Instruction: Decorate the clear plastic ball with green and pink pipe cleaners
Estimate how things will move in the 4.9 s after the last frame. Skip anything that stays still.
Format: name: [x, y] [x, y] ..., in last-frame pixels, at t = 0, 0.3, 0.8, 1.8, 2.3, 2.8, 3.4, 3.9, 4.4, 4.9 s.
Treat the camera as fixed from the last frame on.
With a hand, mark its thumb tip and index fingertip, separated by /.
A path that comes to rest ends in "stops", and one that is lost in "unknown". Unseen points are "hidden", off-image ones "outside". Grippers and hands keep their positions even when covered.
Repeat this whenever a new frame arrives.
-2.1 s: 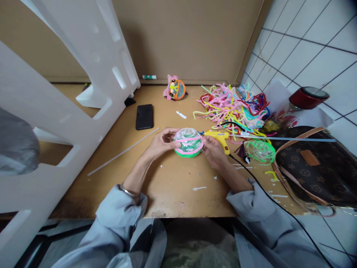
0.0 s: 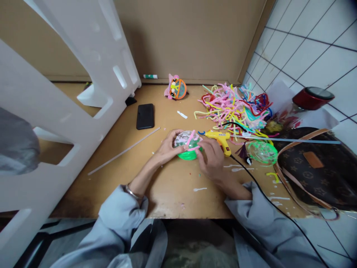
clear plastic ball wrapped with green pipe cleaners: [187, 145] [188, 145] [189, 145] [188, 144] [187, 143] [185, 145] [187, 141] [184, 138] [185, 138] [187, 139]
pink pipe cleaner loop: [191, 143] [191, 142] [193, 143] [191, 141] [191, 140] [188, 143] [188, 140] [181, 141] [184, 139] [186, 139]
left hand: [188, 148]/[184, 133] [191, 150]/[184, 134] [191, 156]/[184, 127] [184, 142]/[186, 128] [187, 146]/[184, 128] [181, 150]/[184, 133] [176, 146]/[182, 131] [171, 139]/[176, 128] [174, 137]/[180, 127] [175, 139]/[181, 128]
right hand: [197, 149]/[194, 144] [196, 152]/[188, 151] [196, 152]/[191, 154] [196, 155]/[184, 149] [196, 157]/[188, 154] [205, 140]/[206, 146] [201, 144]/[198, 136] [198, 149]/[199, 136] [195, 149]/[196, 136] [200, 142]/[201, 139]

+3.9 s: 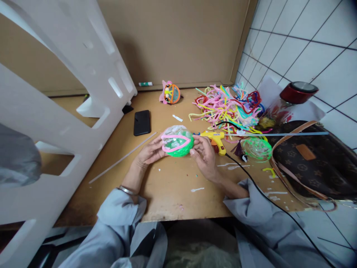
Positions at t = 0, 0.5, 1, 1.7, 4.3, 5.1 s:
clear plastic ball wrapped with green pipe cleaners: [178, 141] [179, 140] [181, 142] [184, 142] [186, 147] [178, 143]
pink pipe cleaner loop: [176, 144] [178, 142] [181, 142] [185, 143] [187, 156] [183, 149]
left hand: [165, 142]/[171, 132] [168, 140]/[174, 130] [170, 142]/[176, 131] [173, 143]/[178, 131] [189, 157]/[188, 134] [181, 150]/[177, 130]
right hand: [192, 150]/[192, 138] [189, 151]/[189, 138] [193, 143]/[195, 140] [195, 144]/[199, 140] unknown

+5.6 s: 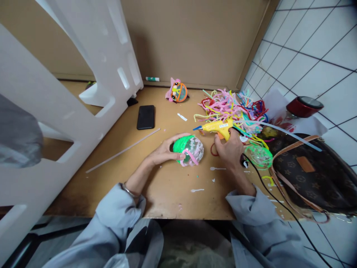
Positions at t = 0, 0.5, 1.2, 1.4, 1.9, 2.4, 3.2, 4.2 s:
yellow hot glue gun: [220, 128] [218, 128] [220, 128] [223, 127] [220, 129] [213, 134] stops
right hand: [217, 135]/[226, 130] [215, 136]/[223, 130] [217, 136]/[225, 130] [220, 135]/[229, 129] [216, 138]/[223, 133] [214, 142]/[217, 140] [214, 142]/[219, 144] [217, 141]/[221, 146]

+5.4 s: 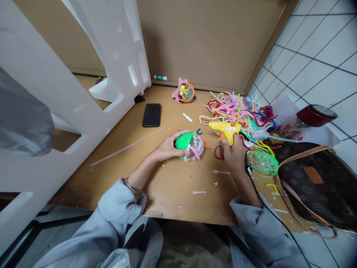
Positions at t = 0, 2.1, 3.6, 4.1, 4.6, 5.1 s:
clear plastic ball wrapped with green pipe cleaners: [190, 145] [204, 142] [203, 143] [200, 144] stops
pink pipe cleaner loop: [192, 152] [203, 148] [202, 149] [200, 150] [201, 151] [203, 155]
yellow hot glue gun: [227, 130] hidden [210, 134] stops
left hand: [190, 155]/[192, 133] [191, 141]/[187, 143] [190, 140]/[185, 139] [188, 144]/[197, 134] [195, 149]/[190, 129] [200, 154]/[193, 131]
right hand: [222, 140]/[226, 140] [197, 157]/[212, 131] [197, 158]/[210, 132] [196, 164]/[206, 131] [203, 157]/[215, 127] [200, 152]/[215, 128]

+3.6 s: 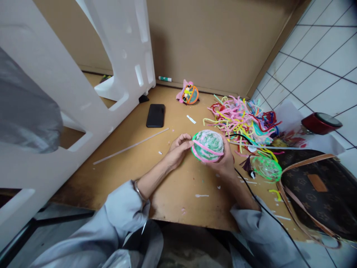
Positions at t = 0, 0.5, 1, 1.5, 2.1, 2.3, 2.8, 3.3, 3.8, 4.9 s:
clear plastic ball wrapped with green pipe cleaners: [208, 146] [205, 147] [202, 145] [203, 146] [204, 147] [204, 147] [203, 147] [200, 143] [192, 137] [191, 139]
pink pipe cleaner loop: [207, 152] [205, 153] [206, 154] [207, 158] [208, 158] [208, 158] [207, 159] [203, 148] [193, 134] [191, 136]
left hand: [195, 143]/[190, 141] [194, 147]/[202, 137] [200, 152]/[195, 131] [205, 157]/[198, 134] [206, 158]/[200, 134] [207, 159]/[201, 133] [207, 159]/[201, 134] [193, 142]/[196, 136] [181, 133]/[193, 132] [181, 133]/[197, 137]
right hand: [201, 160]/[215, 135] [201, 167]/[210, 134] [209, 160]/[220, 130] [205, 155]/[220, 131] [205, 155]/[219, 134] [204, 155]/[219, 134] [206, 155]/[219, 135] [217, 149]/[219, 135] [216, 148]/[215, 146] [213, 152]/[211, 152]

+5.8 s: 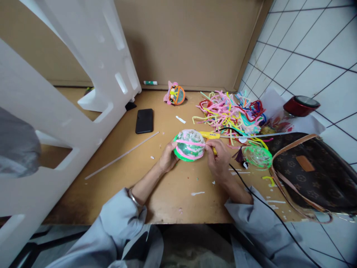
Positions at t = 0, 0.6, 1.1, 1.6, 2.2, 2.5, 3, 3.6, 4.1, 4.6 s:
left hand: [178, 142]/[187, 138] [183, 147]/[183, 134] [183, 148]/[185, 135] [178, 147]/[188, 135] [178, 147]/[185, 133] [184, 150]/[190, 135] [185, 151]/[189, 137] [182, 152]/[186, 136] stops
right hand: [207, 145]/[204, 149] [201, 151]/[197, 150] [203, 150]/[201, 153] [211, 142]/[210, 147] [204, 145]/[199, 136] [201, 148]/[200, 134] [195, 156]/[203, 132] [194, 160]/[198, 133] [197, 159]/[198, 134] [196, 156]/[200, 132]

